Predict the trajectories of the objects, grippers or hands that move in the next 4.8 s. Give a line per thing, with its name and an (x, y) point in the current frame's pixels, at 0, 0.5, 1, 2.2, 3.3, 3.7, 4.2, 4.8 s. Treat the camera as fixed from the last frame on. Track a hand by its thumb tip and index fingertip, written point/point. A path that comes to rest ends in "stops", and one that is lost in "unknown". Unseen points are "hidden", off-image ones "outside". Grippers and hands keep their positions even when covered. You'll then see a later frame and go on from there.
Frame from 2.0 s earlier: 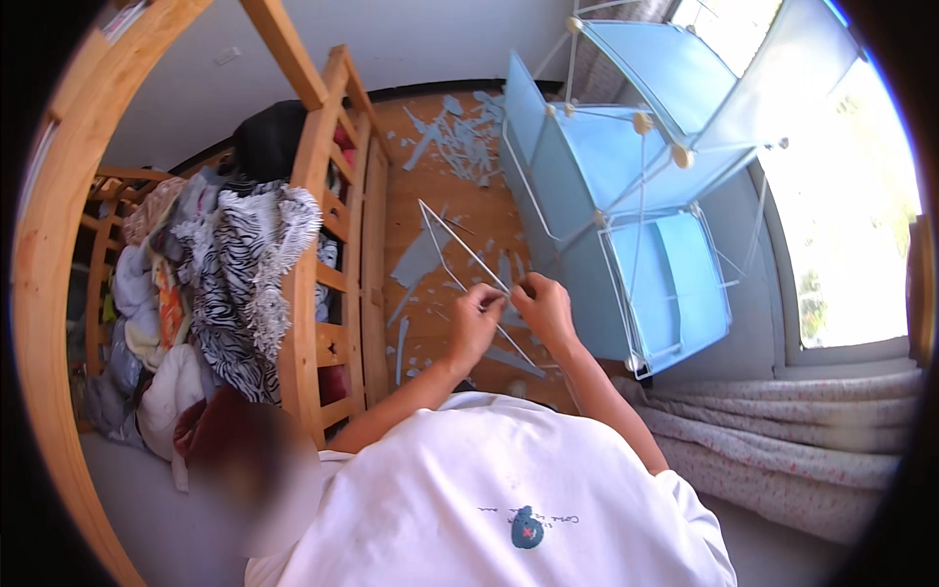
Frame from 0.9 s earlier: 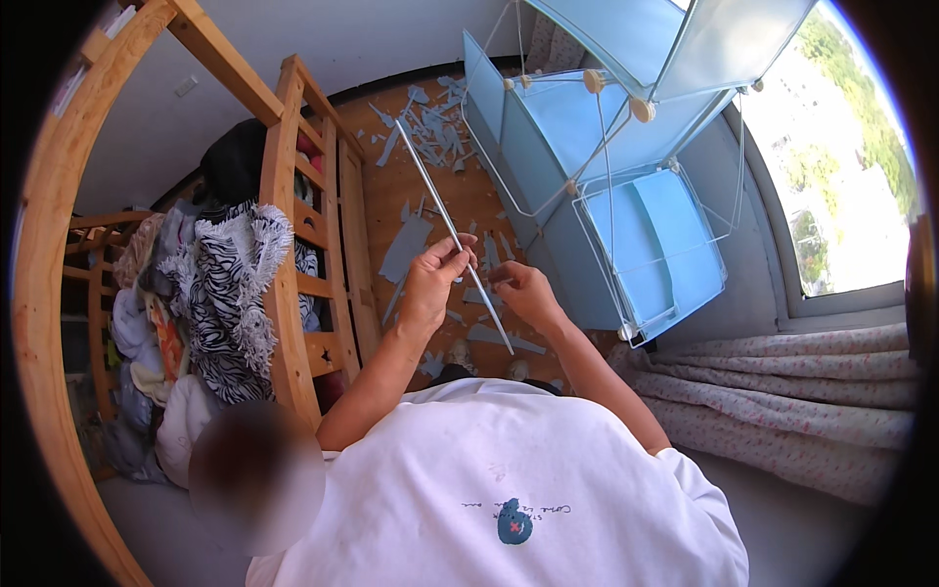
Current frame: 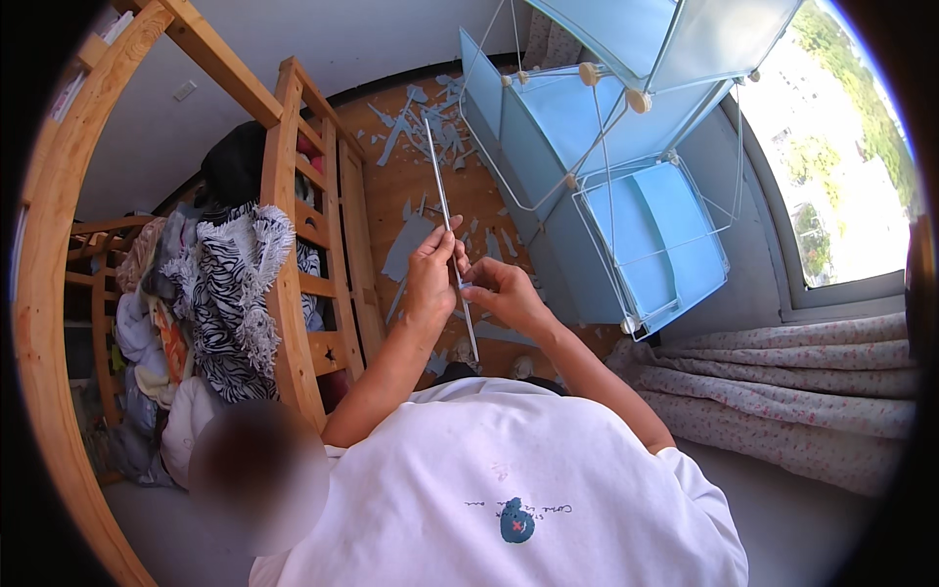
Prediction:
white wire frame: (453, 247) (449, 244) (452, 243) (461, 263) (462, 271) (452, 279) (451, 287) (443, 289)
left hand: (450, 232)/(461, 221) (429, 216)/(444, 210) (444, 227)/(462, 227) (445, 236)/(459, 234) (443, 271)/(438, 245) (433, 273)/(438, 257) (431, 270)/(434, 258) (425, 268)/(422, 260)
right hand: (466, 293)/(470, 285) (451, 306)/(461, 304) (447, 301)/(470, 303) (462, 282)/(460, 260) (456, 278)/(459, 268) (448, 277)/(452, 269) (442, 266)/(446, 258) (439, 267)/(438, 262)

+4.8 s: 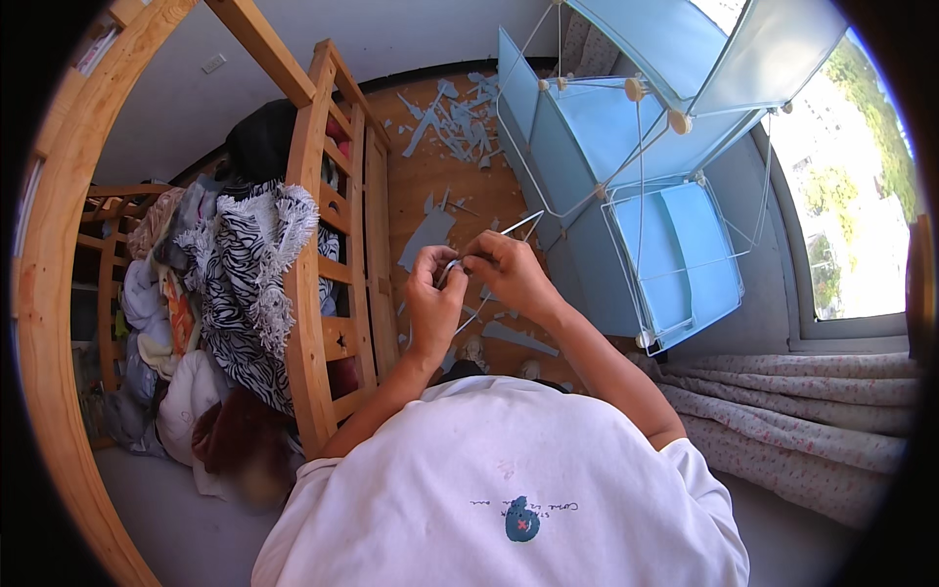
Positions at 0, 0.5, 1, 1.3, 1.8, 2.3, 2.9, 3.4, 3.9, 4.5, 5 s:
white wire frame: (474, 286) (467, 279) (471, 288) (478, 266) (427, 254) (429, 234) (450, 275) (526, 322) (575, 316) (634, 354) (667, 378)
torn blue panel with wire rim: (676, 263) (676, 263) (676, 263) (676, 263) (676, 263) (676, 263) (676, 263) (679, 266) (706, 287) (742, 371) (796, 421)
left hand: (458, 264)/(455, 256) (451, 261)/(449, 252) (446, 254)/(453, 264) (460, 248)/(473, 258) (394, 222)/(406, 221) (404, 226)/(421, 228) (407, 291)/(408, 285) (445, 329)/(448, 320) (485, 327)/(493, 319) (528, 315)/(545, 315) (588, 336)/(602, 337)
right hand: (472, 264)/(471, 259) (471, 261)/(481, 246) (454, 284)/(458, 291) (449, 293)/(459, 299) (438, 307)/(457, 311) (513, 323)/(526, 322) (680, 341)/(691, 346) (683, 324)/(683, 330) (730, 330)/(717, 331) (737, 443)/(724, 441) (765, 474)/(747, 477)

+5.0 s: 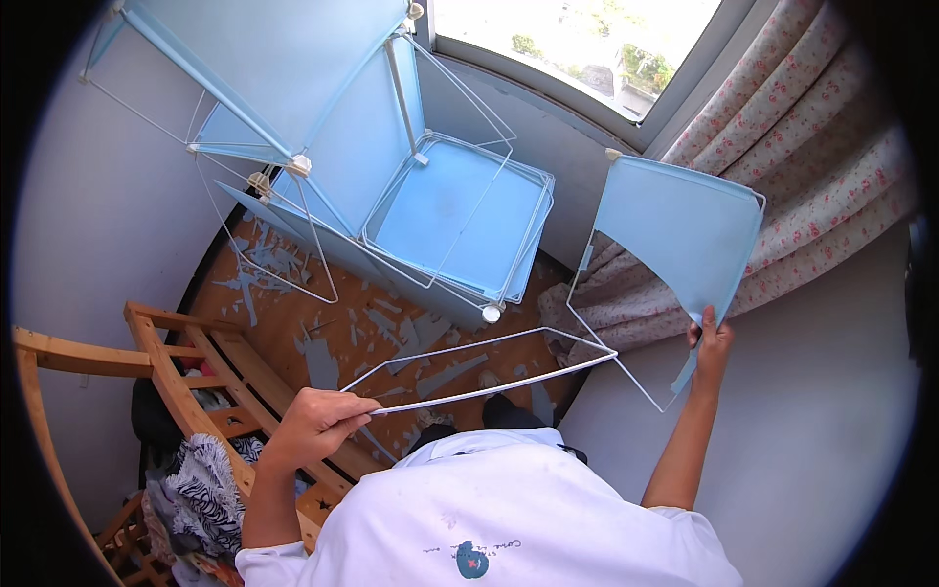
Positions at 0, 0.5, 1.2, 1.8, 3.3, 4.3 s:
white wire frame: (477, 373) (456, 381) (335, 407) (303, 404) (246, 381) (628, 243)
torn blue panel with wire rim: (668, 267) (643, 214) (365, 334) (315, 397) (270, 424) (306, 391)
left hand: (365, 416)/(377, 407) (411, 395)/(414, 393) (321, 397)/(331, 405) (236, 444)/(257, 458) (211, 475)/(222, 469) (254, 395)/(265, 399)
right hand: (712, 306)/(698, 324) (782, 327)/(755, 317) (466, 309)/(480, 320) (388, 320)/(390, 316) (306, 379)/(308, 379) (722, 320)/(710, 308)

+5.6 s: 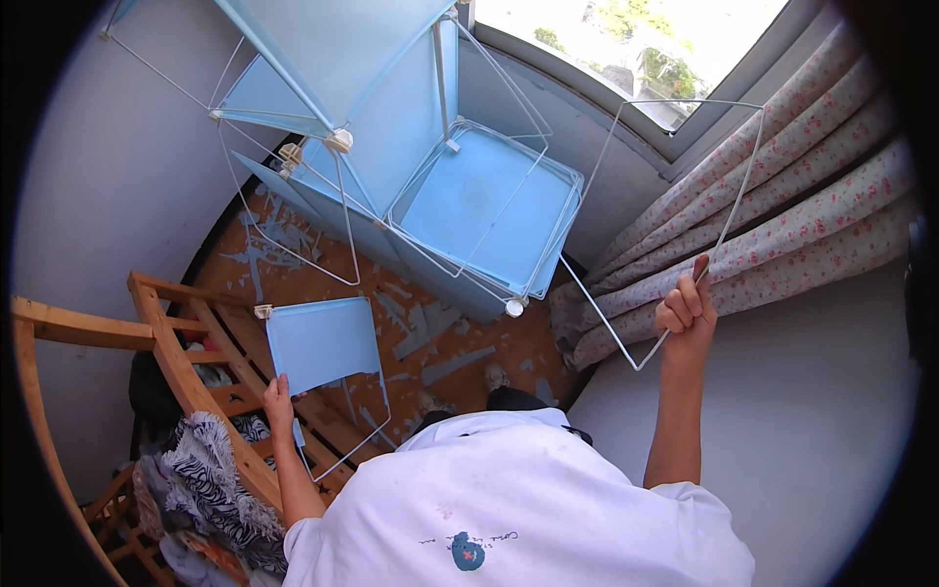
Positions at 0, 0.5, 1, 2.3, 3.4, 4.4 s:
white wire frame: (660, 220) (593, 248) (532, 226) (496, 211) (482, 212) (482, 212)
torn blue panel with wire rim: (329, 376) (327, 386) (333, 386) (330, 391) (279, 392) (326, 400)
left hand: (280, 373)/(291, 379) (278, 383)/(289, 387) (283, 390)/(294, 395) (282, 397)/(296, 402) (221, 466)/(235, 454) (275, 396)/(257, 384)
right hand: (707, 277)/(700, 255) (645, 293)/(638, 281) (582, 273)/(576, 267) (540, 248)/(553, 248) (389, 339)/(387, 323) (349, 368)/(352, 360)

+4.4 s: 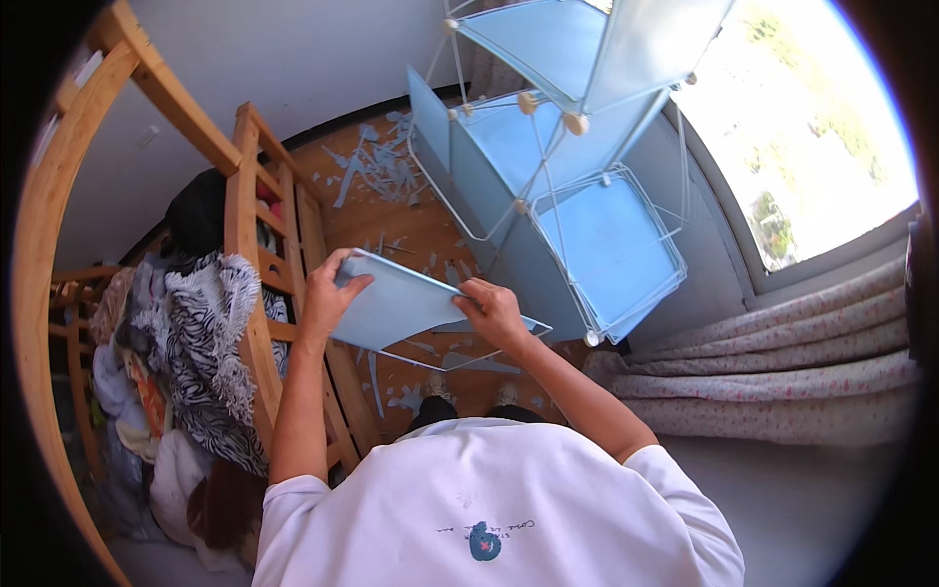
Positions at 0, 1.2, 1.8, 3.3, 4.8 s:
torn blue panel with wire rim: (418, 316) (447, 328) (441, 325) (431, 307) (451, 300)
left hand: (371, 282)/(359, 260) (404, 315)/(399, 307) (411, 298)/(404, 294) (395, 267)/(396, 273) (413, 257)/(417, 260)
right hand: (457, 301)/(462, 296) (422, 306)/(439, 295) (421, 291)/(435, 271) (381, 307)/(383, 310) (422, 265)/(428, 258)

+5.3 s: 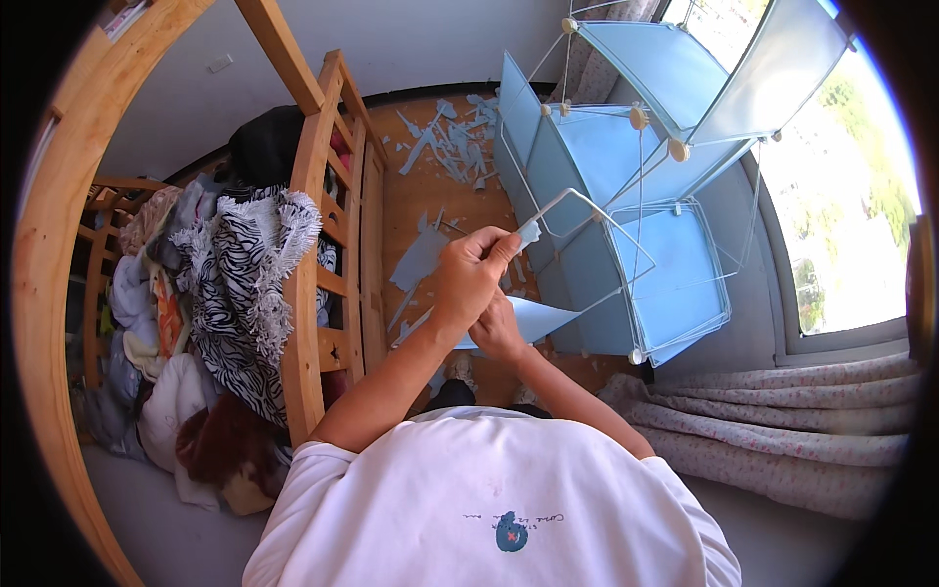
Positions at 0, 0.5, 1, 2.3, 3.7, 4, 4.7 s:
torn blue panel with wire rim: (528, 286) (536, 301) (531, 303) (508, 289) (458, 265) (439, 270) (407, 213)
left hand: (514, 237)/(514, 250) (527, 261)/(525, 269) (500, 270)/(497, 275) (519, 258)/(514, 259) (402, 207)/(413, 216) (320, 201)/(333, 207) (324, 213)/(343, 227)
right hand: (461, 310)/(461, 303) (472, 328)/(471, 326) (461, 318)/(464, 320) (447, 268)/(446, 276) (525, 253)/(519, 270) (584, 256)/(570, 272) (523, 260)/(524, 239)

